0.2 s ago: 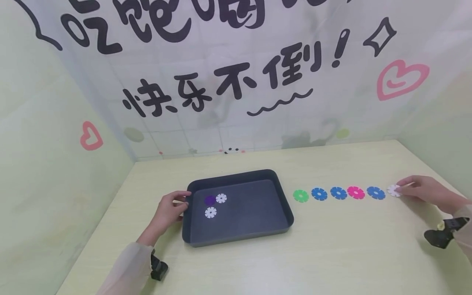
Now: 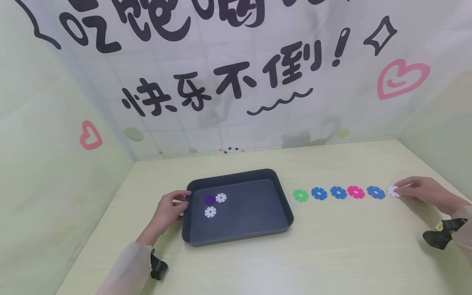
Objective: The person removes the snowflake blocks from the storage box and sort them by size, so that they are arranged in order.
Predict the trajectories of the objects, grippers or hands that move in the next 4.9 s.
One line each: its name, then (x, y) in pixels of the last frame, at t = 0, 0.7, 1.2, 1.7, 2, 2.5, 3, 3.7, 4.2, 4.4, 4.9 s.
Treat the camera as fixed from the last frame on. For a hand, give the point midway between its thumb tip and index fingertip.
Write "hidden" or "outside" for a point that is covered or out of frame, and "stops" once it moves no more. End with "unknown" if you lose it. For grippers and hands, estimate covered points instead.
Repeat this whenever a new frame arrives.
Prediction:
white snowflake block: (221, 197) (221, 197) (221, 197) (221, 197) (221, 197) (221, 197) (220, 197) (223, 199) (230, 193) (240, 189) (277, 180)
right hand: (400, 190) (393, 187) (338, 178) (268, 180) (238, 185) (222, 194) (221, 197) (225, 200) (232, 192) (241, 188) (280, 179)

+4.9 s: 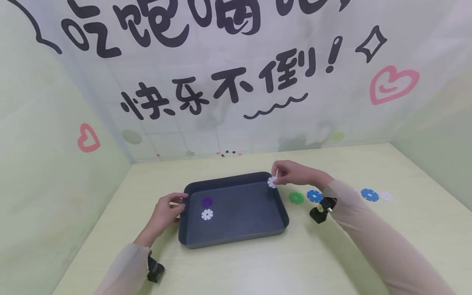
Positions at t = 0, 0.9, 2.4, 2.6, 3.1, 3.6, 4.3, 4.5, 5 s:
white snowflake block: (273, 182) (371, 184) (399, 195) stops
right hand: (276, 181) (377, 184) (407, 194) (407, 193) (373, 180) (316, 175) (245, 196) (228, 200) (209, 207)

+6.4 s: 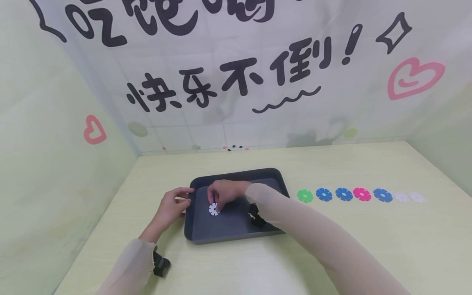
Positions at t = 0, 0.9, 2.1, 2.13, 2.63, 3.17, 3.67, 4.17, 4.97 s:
white snowflake block: (214, 209) (254, 191) (390, 181) (393, 182) (430, 192) (438, 196) (435, 199) stops
right hand: (215, 208) (256, 189) (395, 182) (399, 183) (438, 193) (450, 200) (448, 199) (406, 178) (238, 184)

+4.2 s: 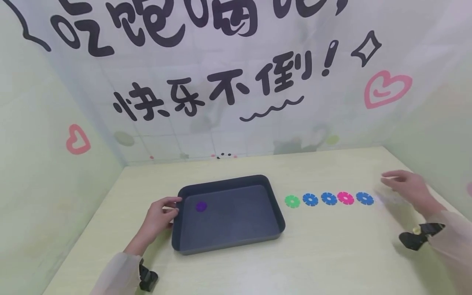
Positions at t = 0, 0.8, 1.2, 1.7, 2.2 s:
right hand: (384, 180) (227, 190) (203, 201) (201, 209) unknown

